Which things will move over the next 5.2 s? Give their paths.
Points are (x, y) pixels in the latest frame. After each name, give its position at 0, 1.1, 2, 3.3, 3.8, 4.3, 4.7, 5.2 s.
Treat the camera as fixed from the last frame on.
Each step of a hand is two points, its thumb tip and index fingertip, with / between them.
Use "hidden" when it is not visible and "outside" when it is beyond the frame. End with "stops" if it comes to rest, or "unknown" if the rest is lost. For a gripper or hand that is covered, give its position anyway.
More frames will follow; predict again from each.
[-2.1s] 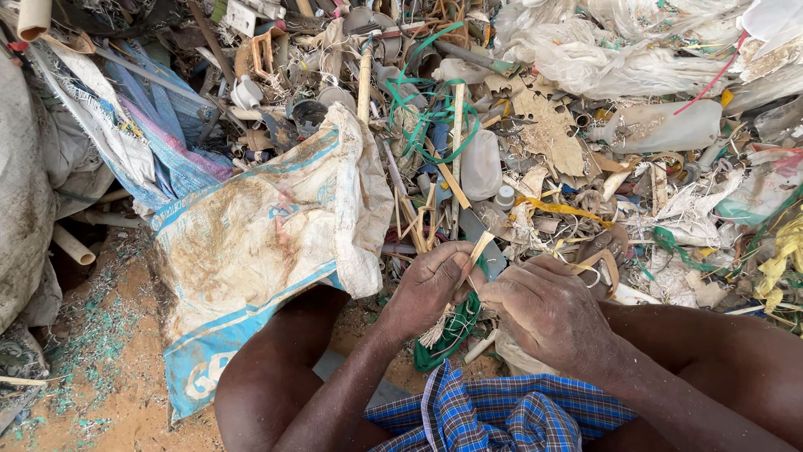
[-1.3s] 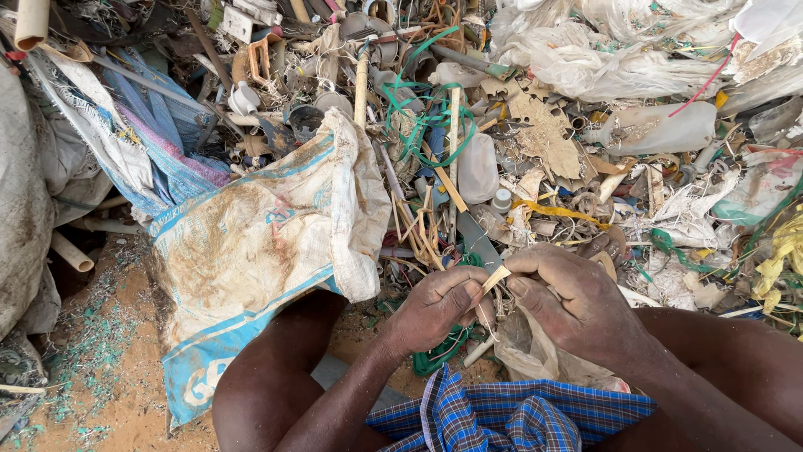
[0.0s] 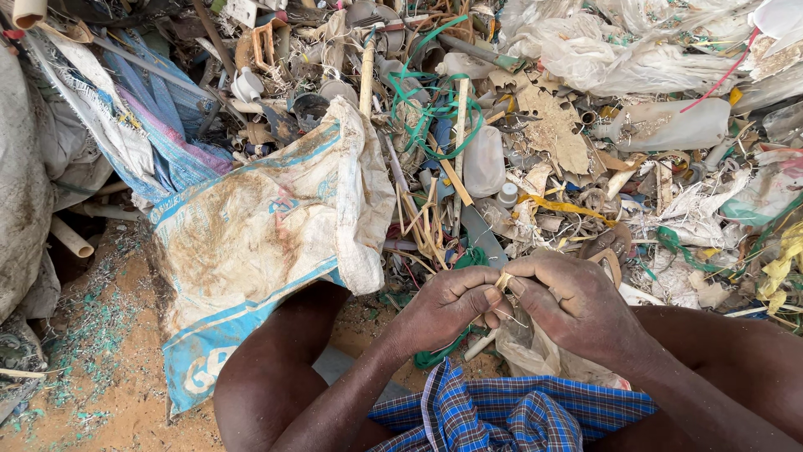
bundle of tan plastic strapping: (502, 284) (508, 311) (506, 313) (498, 291) (499, 286) (447, 273) (435, 267) (432, 274)
left hand: (496, 292)/(514, 283) (504, 321)/(520, 312) (505, 325)/(518, 310) (490, 299)/(502, 301) (484, 289)/(503, 291) (438, 231)/(457, 238) (429, 206)/(445, 216) (433, 198)/(446, 213)
right hand: (520, 289)/(506, 274) (522, 312)/(510, 298) (524, 315)/(510, 303) (517, 301)/(505, 281) (526, 290)/(514, 269) (693, 191)/(687, 181) (679, 203)/(673, 188) outside

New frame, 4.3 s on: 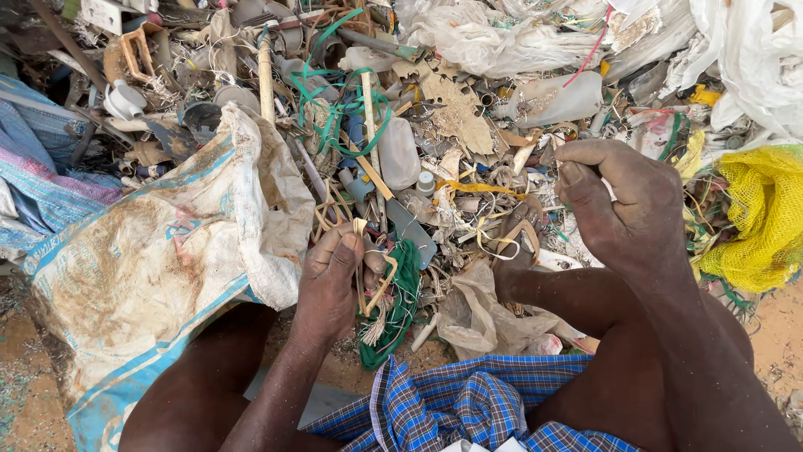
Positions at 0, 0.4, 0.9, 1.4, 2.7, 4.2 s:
bundle of tan plastic strapping: (368, 276) (353, 273) (352, 281) (351, 277) (377, 284) (391, 251)
left hand: (351, 236)/(374, 239) (336, 212)/(356, 219) (339, 203)/(356, 216) (333, 200)/(344, 216) (359, 234)/(388, 221) (352, 226)/(374, 209)
right hand: (565, 167)/(560, 158) (556, 179)/(551, 165) (719, 210)/(703, 203) (627, 284)/(619, 283) (579, 218)/(566, 201) (421, 268)/(407, 263)

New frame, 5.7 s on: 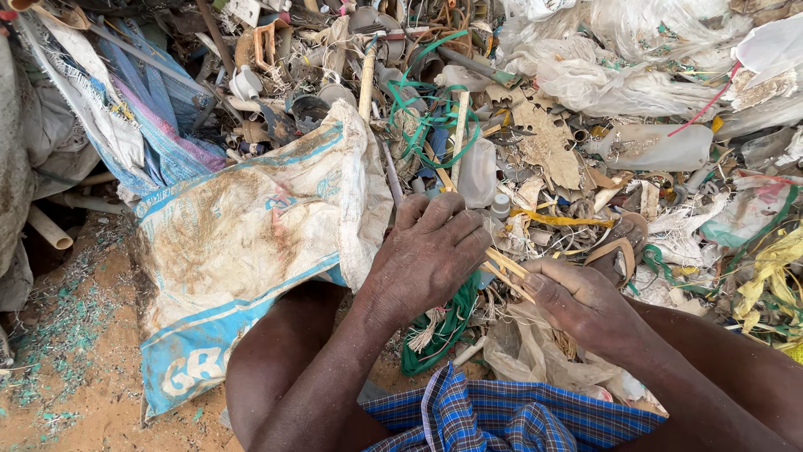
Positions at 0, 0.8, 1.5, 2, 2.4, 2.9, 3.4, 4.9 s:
bundle of tan plastic strapping: (504, 269) (510, 284) (510, 244) (522, 226) (544, 249) (531, 251) (483, 266) (538, 273)
left hand: (473, 262)/(483, 237) (472, 264)/(483, 250) (411, 227)/(422, 203) (414, 211)/(414, 197) (509, 299)/(504, 310) (469, 242)/(470, 232) (394, 169)/(393, 150) (550, 352)/(575, 337)
right hand: (531, 281)/(520, 279) (531, 281)/(516, 286) (584, 257)/(547, 256) (585, 266)/(560, 272) (574, 260)/(553, 263) (582, 288)/(561, 293) (525, 304)/(513, 285) (539, 239)/(528, 250)

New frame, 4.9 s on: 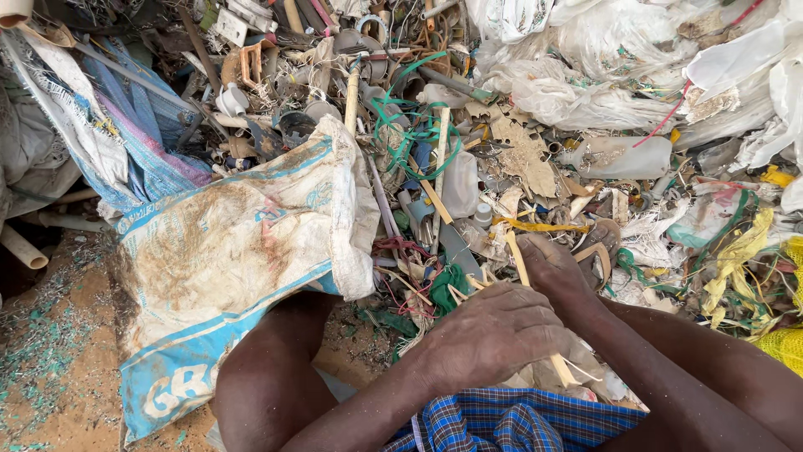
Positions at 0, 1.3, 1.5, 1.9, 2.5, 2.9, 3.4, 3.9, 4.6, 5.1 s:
bundle of tan plastic strapping: (522, 274) (465, 257) (461, 257) (457, 261) (503, 300) (525, 293) (518, 280) (518, 277) (521, 280) (510, 293)
left hand: (536, 348)/(559, 332) (352, 183)/(367, 175) (354, 183)/(371, 182) (387, 190)/(410, 186) (508, 276)/(517, 284) (532, 301)/(536, 302) (518, 288)/(521, 281) (513, 286)/(513, 295) (516, 291)/(517, 289) (504, 300)/(497, 297)
right hand: (521, 242)/(511, 253) (498, 283)/(494, 268) (496, 284)/(491, 271) (491, 290)/(487, 280) (541, 255)/(531, 240) (552, 268)/(540, 260) (547, 269)/(539, 262) (546, 268)/(531, 269) (544, 280)/(526, 273) (524, 298)/(519, 287)

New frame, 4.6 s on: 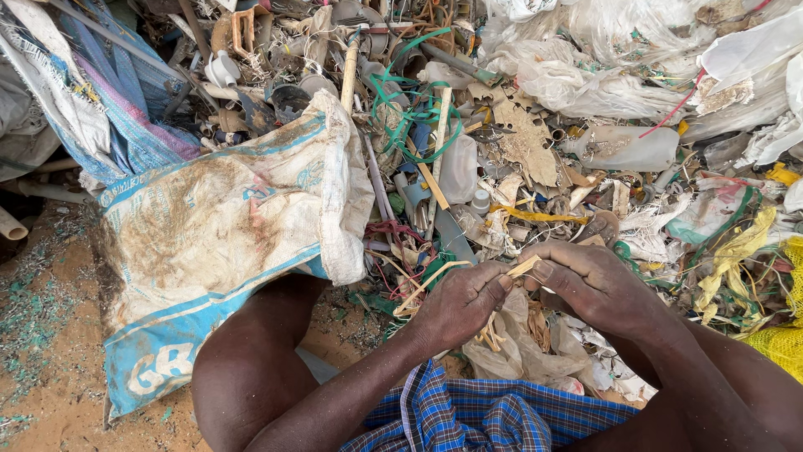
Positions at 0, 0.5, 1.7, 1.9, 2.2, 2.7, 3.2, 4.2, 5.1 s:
bundle of tan plastic strapping: (517, 271) (505, 283) (400, 311) (428, 316) (409, 300) (493, 255) (503, 262) (498, 273) (494, 253)
left hand: (511, 282)/(512, 279) (498, 291)/(491, 287) (480, 276)/(476, 268) (480, 260)/(480, 245) (481, 260)/(481, 242) (491, 263)/(488, 251) (494, 274)/(497, 260) (500, 280)/(504, 272) (490, 266)/(489, 262)
right hand: (540, 271)/(522, 264) (518, 289)/(513, 278) (502, 274)/(497, 268) (494, 259)/(492, 248) (502, 256)/(492, 237) (539, 230)/(532, 218) (560, 223)/(522, 235) (516, 259)/(506, 258) (510, 261)/(526, 226)

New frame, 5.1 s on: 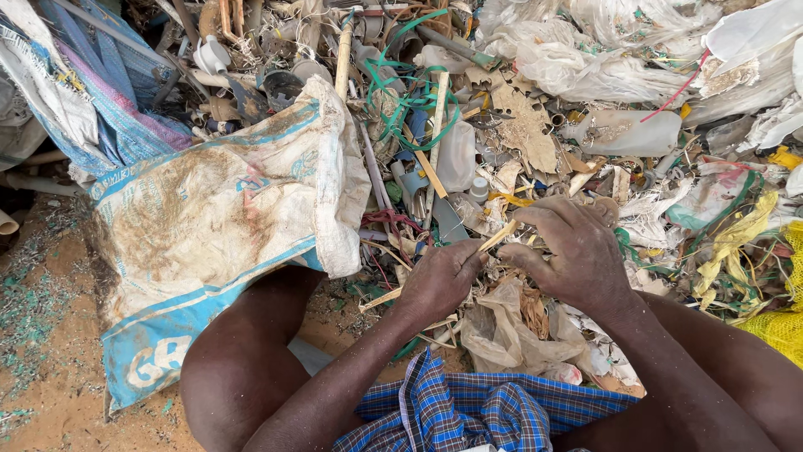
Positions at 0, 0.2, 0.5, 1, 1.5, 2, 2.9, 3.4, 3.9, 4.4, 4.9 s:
left hand: (485, 257)/(485, 253) (485, 256)/(485, 249) (488, 256)/(488, 246) (492, 265)/(492, 258) (484, 260)/(488, 250) (486, 261)/(490, 245) (487, 262)/(492, 253) (486, 263)/(487, 264) (489, 263)/(493, 249) (486, 263)/(490, 263) (487, 265)/(483, 277)
right hand: (506, 251)/(522, 216) (508, 240)/(515, 219) (548, 204)/(539, 214) (558, 203)/(548, 214) (568, 209)/(543, 203) (529, 234)/(519, 222) (526, 233)/(519, 235) (528, 235)/(517, 228) (531, 235)/(516, 225) (525, 236)/(516, 234) (525, 238)/(514, 233)

